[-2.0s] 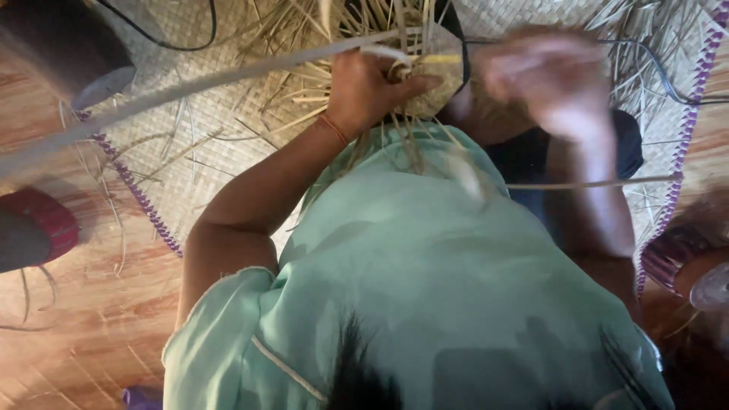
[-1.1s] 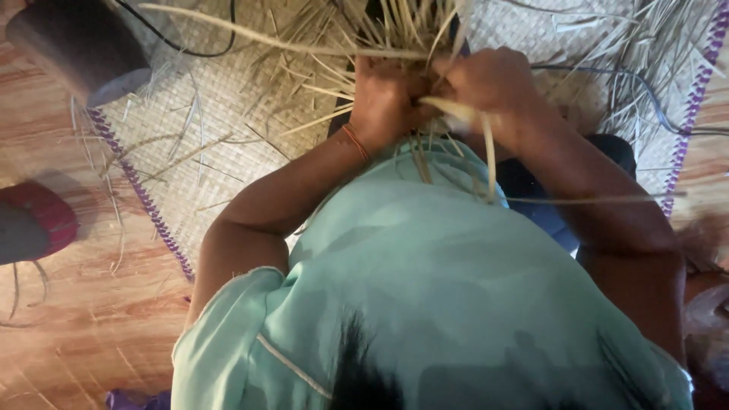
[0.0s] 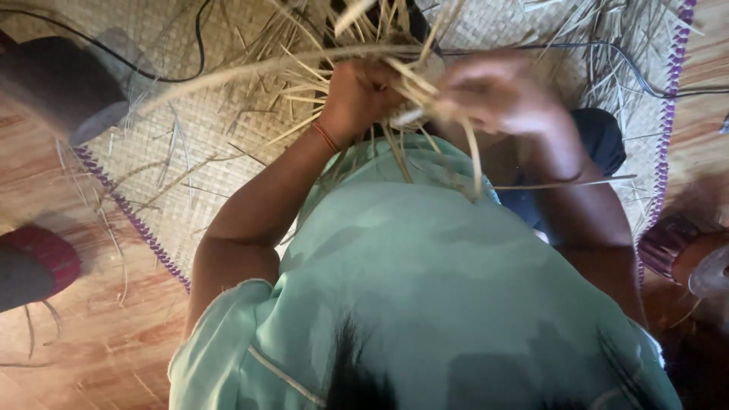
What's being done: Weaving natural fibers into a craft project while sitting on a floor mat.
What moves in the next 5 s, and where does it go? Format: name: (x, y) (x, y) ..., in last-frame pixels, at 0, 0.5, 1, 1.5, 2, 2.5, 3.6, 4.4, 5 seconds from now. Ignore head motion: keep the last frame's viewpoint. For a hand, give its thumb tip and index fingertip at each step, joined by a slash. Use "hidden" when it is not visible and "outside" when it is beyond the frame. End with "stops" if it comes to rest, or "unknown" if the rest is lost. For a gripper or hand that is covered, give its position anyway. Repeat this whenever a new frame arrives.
partly woven straw basket: (399, 80) (390, 56) (389, 82) (403, 80) (409, 57) (423, 65) (417, 85) (408, 80) (406, 83)
long thin straw strip: hidden hidden hidden outside outside (566, 144) (512, 122) (461, 118) (446, 93)
left hand: (402, 96)/(401, 84) (405, 62)/(398, 34) (401, 103)/(393, 99) (418, 90)/(394, 99) (427, 72)/(423, 43) (434, 83)/(422, 71) (396, 87)/(393, 89) (400, 98)/(400, 99) (393, 103)/(404, 102)

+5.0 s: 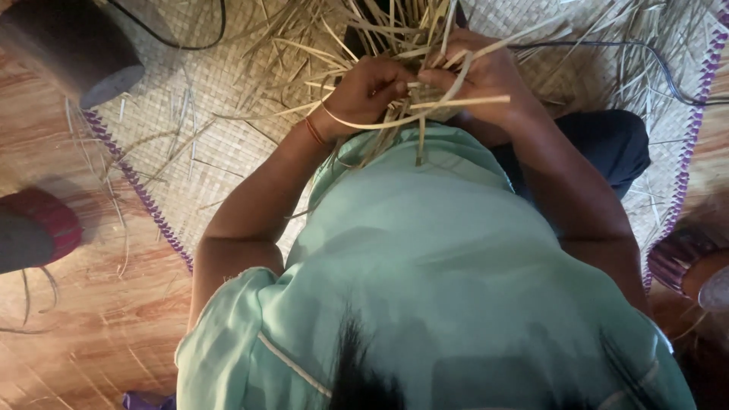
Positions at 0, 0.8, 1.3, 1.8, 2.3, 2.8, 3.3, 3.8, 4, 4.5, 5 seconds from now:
left hand: (400, 88)/(412, 89) (408, 82)/(418, 73) (406, 80)/(419, 80) (414, 94)/(414, 92) (410, 89)/(414, 88) (417, 94)/(413, 98) (419, 103)/(428, 86) (418, 91)/(414, 105) (418, 102)/(418, 100) (421, 100)/(421, 99) (420, 93)/(418, 99)
right hand: (426, 80)/(433, 70) (423, 79)/(427, 66) (426, 95)/(418, 80) (424, 75)/(430, 60) (429, 90)/(426, 76) (433, 87)/(434, 80) (430, 93)/(430, 78) (438, 96)/(433, 89) (437, 84)/(438, 72) (429, 94)/(432, 74) (443, 103)/(435, 100)

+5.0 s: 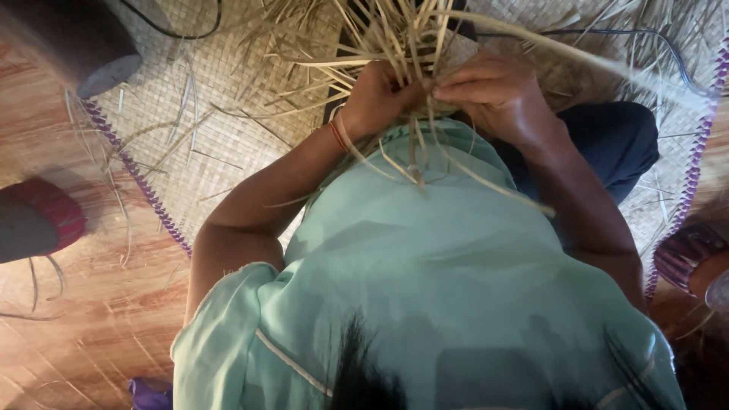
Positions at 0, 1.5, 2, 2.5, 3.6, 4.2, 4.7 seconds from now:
left hand: (425, 90)/(423, 97) (426, 77)/(406, 84) (425, 82)/(409, 47) (420, 74)/(411, 62) (412, 67)/(412, 73) (410, 68)/(394, 68) (396, 78)/(378, 79)
right hand: (448, 101)/(440, 97) (444, 91)/(437, 80) (455, 83)/(460, 82) (436, 72)/(431, 68) (399, 162)/(364, 133) (395, 159)/(373, 141) (398, 158)/(375, 136)

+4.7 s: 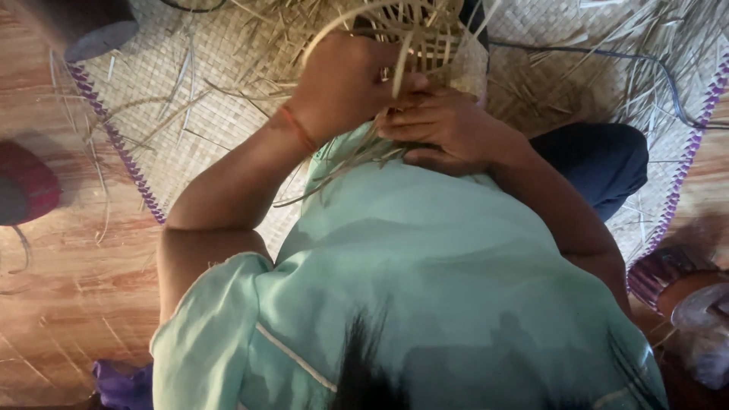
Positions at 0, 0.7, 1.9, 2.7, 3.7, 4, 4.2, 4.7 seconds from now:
partly woven straw basket: (439, 59) (438, 61) (431, 71) (420, 70) stops
left hand: (414, 76)/(394, 76) (398, 72)/(402, 66) (410, 81)/(403, 85) (398, 93)/(400, 101) (402, 92)/(413, 88) (394, 89)/(408, 84) (400, 88)/(408, 87) (417, 98)/(418, 97)
right hand: (405, 157)/(384, 132) (407, 159)/(390, 134) (461, 100)/(454, 72) (438, 90)/(418, 84) (422, 80)/(426, 71) (416, 83)/(420, 76) (413, 87)/(419, 80) (423, 89)/(426, 86)

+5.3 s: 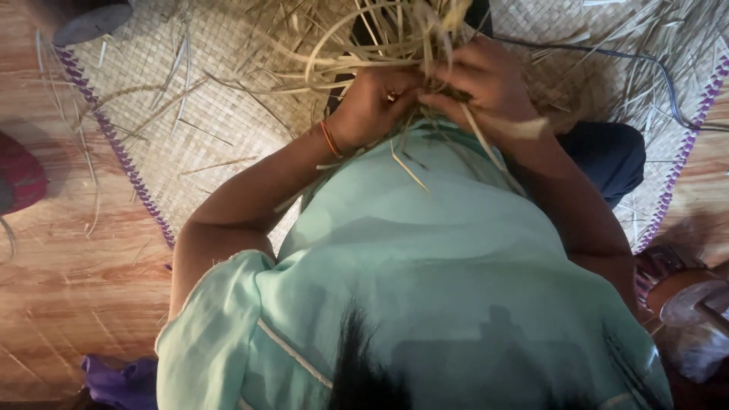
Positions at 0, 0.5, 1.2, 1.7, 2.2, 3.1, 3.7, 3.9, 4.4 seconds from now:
left hand: (415, 98)/(417, 97) (421, 103)/(430, 99) (417, 97)/(426, 93) (416, 89)/(424, 91) (412, 101)/(418, 101) (425, 81)/(422, 99) (419, 100)/(419, 92) (421, 98)/(422, 88) (414, 98)/(422, 100)
right hand: (425, 99)/(428, 69) (440, 111)/(427, 101) (439, 99)/(435, 88) (445, 103)/(437, 91) (433, 65)/(431, 55) (447, 99)/(446, 85) (453, 123)/(454, 84) (444, 154)/(439, 76) (445, 99)/(444, 95)

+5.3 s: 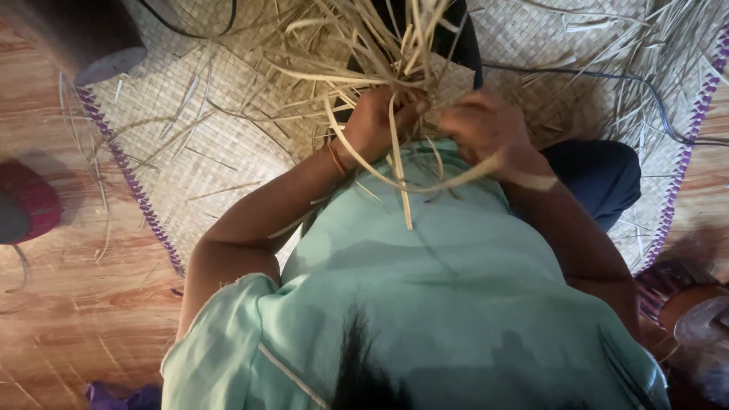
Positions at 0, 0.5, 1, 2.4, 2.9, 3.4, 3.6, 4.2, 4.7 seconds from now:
left hand: (419, 110)/(418, 114) (425, 122)/(429, 109) (425, 115)/(424, 117) (429, 122)/(413, 124) (425, 125)/(421, 119) (419, 110)/(426, 84) (430, 98)/(428, 80) (441, 99)/(433, 99) (354, 107)/(345, 72)
right hand: (453, 133)/(445, 124) (429, 92)/(426, 79) (438, 107)/(439, 91) (443, 120)/(431, 104) (433, 121)/(428, 104) (455, 157)/(453, 137) (596, 148)/(647, 74) (412, 174)/(390, 145) (415, 155)/(397, 138)

